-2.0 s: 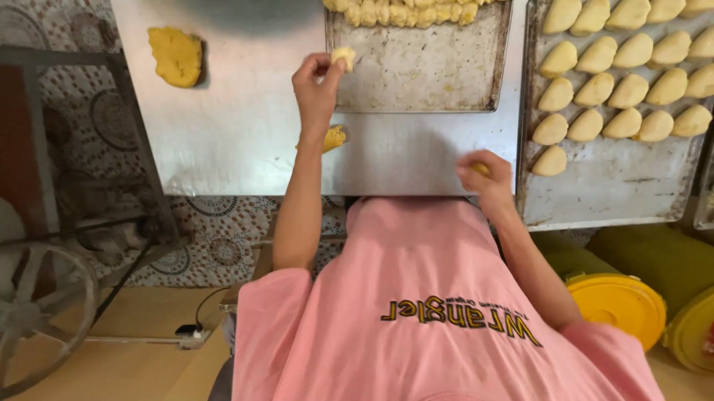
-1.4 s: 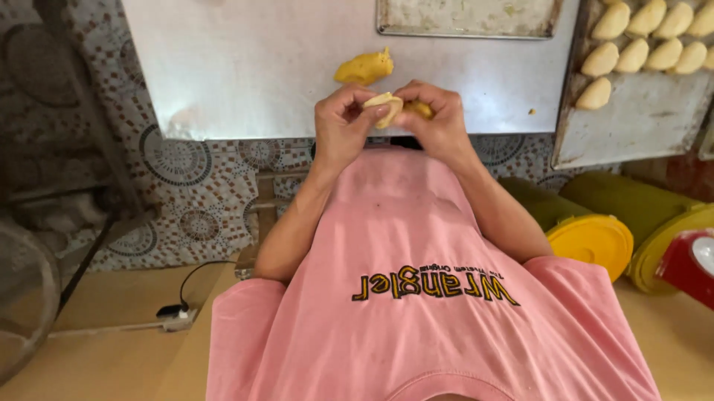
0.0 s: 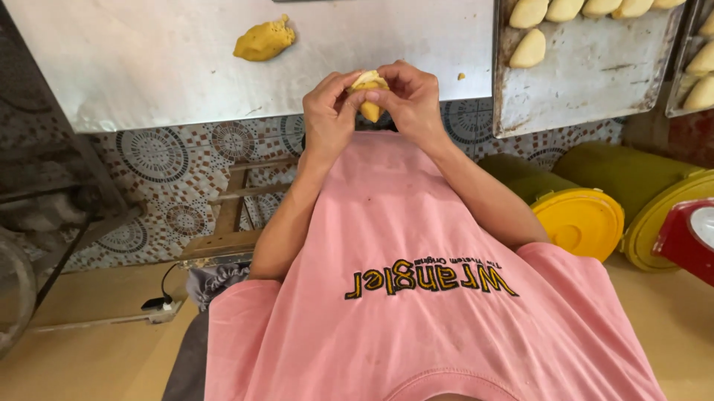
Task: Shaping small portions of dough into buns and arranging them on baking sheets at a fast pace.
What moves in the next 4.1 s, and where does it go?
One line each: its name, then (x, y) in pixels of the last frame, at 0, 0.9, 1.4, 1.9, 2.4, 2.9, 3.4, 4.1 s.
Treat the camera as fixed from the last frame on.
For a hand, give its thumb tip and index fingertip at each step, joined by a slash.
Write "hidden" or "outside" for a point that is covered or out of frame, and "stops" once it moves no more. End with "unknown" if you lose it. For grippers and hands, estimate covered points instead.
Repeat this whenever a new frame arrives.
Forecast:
pale dough bun: (369, 81) (357, 95) (404, 119) (382, 63) (379, 72) (377, 81) (361, 84) (509, 75)
yellow filling log: (264, 40) (264, 40) (264, 40) (264, 40) (264, 40) (264, 40) (264, 40) (291, 27)
small yellow filling piece: (370, 107) (352, 102) (404, 114) hidden hidden hidden hidden hidden
left hand: (366, 90)/(364, 75) (379, 106)/(358, 63) (424, 122)/(418, 75) (406, 69)/(359, 31) (339, 98)/(290, 63) (356, 98)/(347, 60) (349, 132)/(362, 117) (306, 14)/(286, 19)
right hand: (368, 92)/(373, 81) (367, 98)/(366, 83) (407, 114)/(411, 96) (411, 84)/(419, 33) (325, 62)/(335, 15) (350, 44)/(345, 35) (345, 59)/(351, 23) (490, 91)/(508, 67)

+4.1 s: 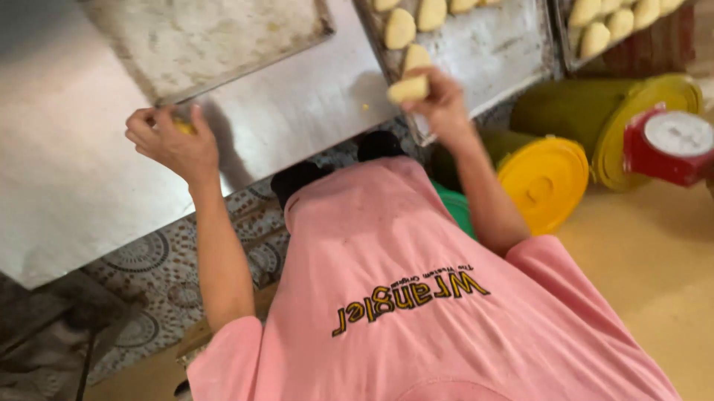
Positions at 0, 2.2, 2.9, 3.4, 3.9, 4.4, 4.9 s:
pale dough bun: (408, 89) (453, 40) stops
pale dough bun: hidden hidden hidden hidden outside (142, 177) (210, 157)
yellow filling log: (182, 126) (125, 157) (171, 150) (114, 142) stops
small yellow filling piece: hidden hidden (189, 126) (331, 75) (369, 96) (191, 173) (236, 161)
left hand: (195, 102)/(180, 111) (129, 100)/(100, 80) (174, 154)/(164, 140) unknown
right hand: (398, 107)/(406, 81) (324, 143)/(319, 126) (181, 143)/(173, 132) (313, 70)/(330, 73) (340, 101)/(355, 101) (157, 178)/(153, 170) (240, 174)/(229, 150)

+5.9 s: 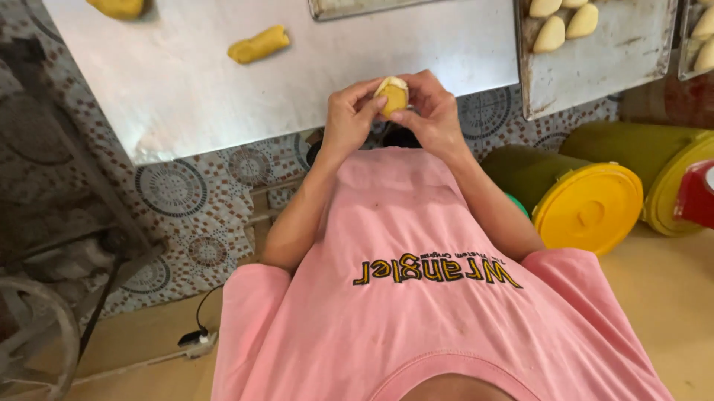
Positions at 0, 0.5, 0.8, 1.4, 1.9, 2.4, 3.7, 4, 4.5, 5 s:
pale dough bun: (392, 86) (443, 73) (420, 78) (399, 88) (430, 117) (393, 81) (396, 85) (413, 85) (441, 84) (619, 16)
yellow filling log: (259, 45) (259, 45) (259, 45) (259, 45) (259, 45) hidden hidden hidden (246, 60) (402, 94)
small yellow filling piece: (392, 100) (443, 86) (411, 87) (396, 93) hidden hidden hidden hidden hidden hidden
left hand: (388, 99)/(387, 80) (435, 86)/(425, 65) (438, 72)/(422, 48) (385, 69)/(407, 62) (449, 110)/(408, 73) (416, 86)/(361, 78) (398, 128)/(398, 92) (347, 119)/(353, 95) (264, 66)/(251, 52) (422, 99)/(403, 78)
right hand: (391, 109)/(397, 82) (437, 86)/(442, 62) (418, 81)/(416, 70) (404, 111)/(404, 76) (422, 114)/(426, 105) (428, 91)/(415, 47) (419, 86)/(406, 90) (358, 83)/(353, 32) (439, 99)/(447, 80) (595, 27)/(620, 0)

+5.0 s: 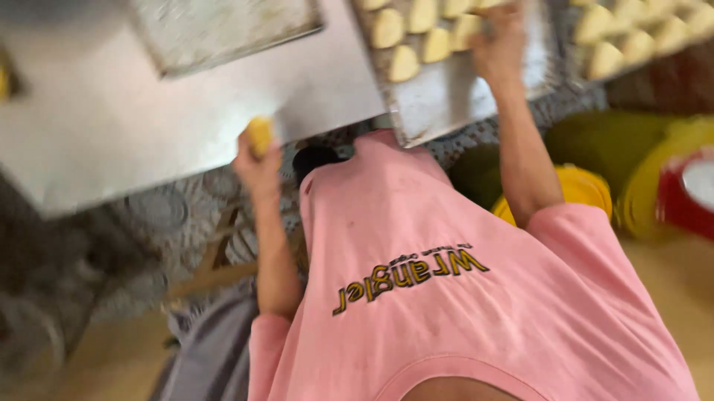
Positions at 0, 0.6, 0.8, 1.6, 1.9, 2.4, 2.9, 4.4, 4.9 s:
pale dough bun: (486, 25) (465, 26) stops
pale dough bun: hidden hidden hidden hidden (156, 34) (260, 115) (228, 111) (215, 143) (247, 100)
yellow filling log: (259, 135) (220, 136) (145, 91) (132, 110) stops
small yellow filling piece: hidden (247, 109) (266, 58) (307, 113) (242, 67) (288, 98) (246, 118) (201, 156) hidden
left hand: (275, 140)/(251, 122) (235, 129)/(217, 117) (171, 97)/(150, 80) unknown
right hand: (472, 36)/(489, 6) (240, 122)/(235, 107) (260, 56)/(262, 45) (298, 106)/(308, 110) (222, 82)/(224, 60) (261, 113)/(262, 106) (245, 130)/(239, 104) (227, 140)/(208, 129) (240, 133)/(234, 100)

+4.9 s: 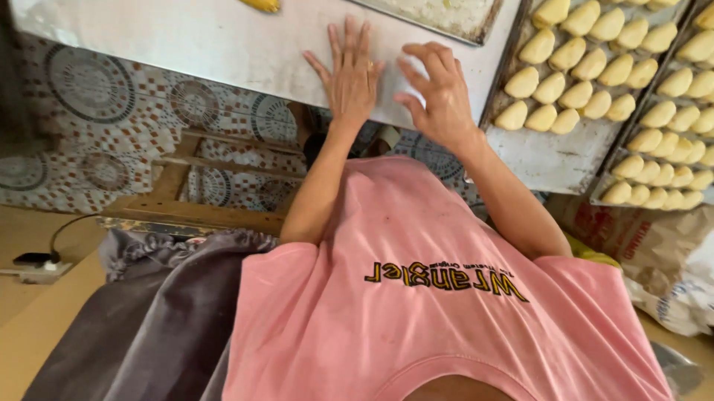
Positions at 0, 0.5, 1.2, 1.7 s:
pale dough bun: (369, 67) (354, 76) (353, 93) hidden
left hand: (384, 72)/(363, 29) (331, 97)/(301, 58) (338, 103)/(333, 61) (292, 87)/(307, 71)
right hand: (389, 104)/(396, 70) (342, 71)/(344, 43) (352, 73)/(344, 64) (325, 66)/(352, 19)

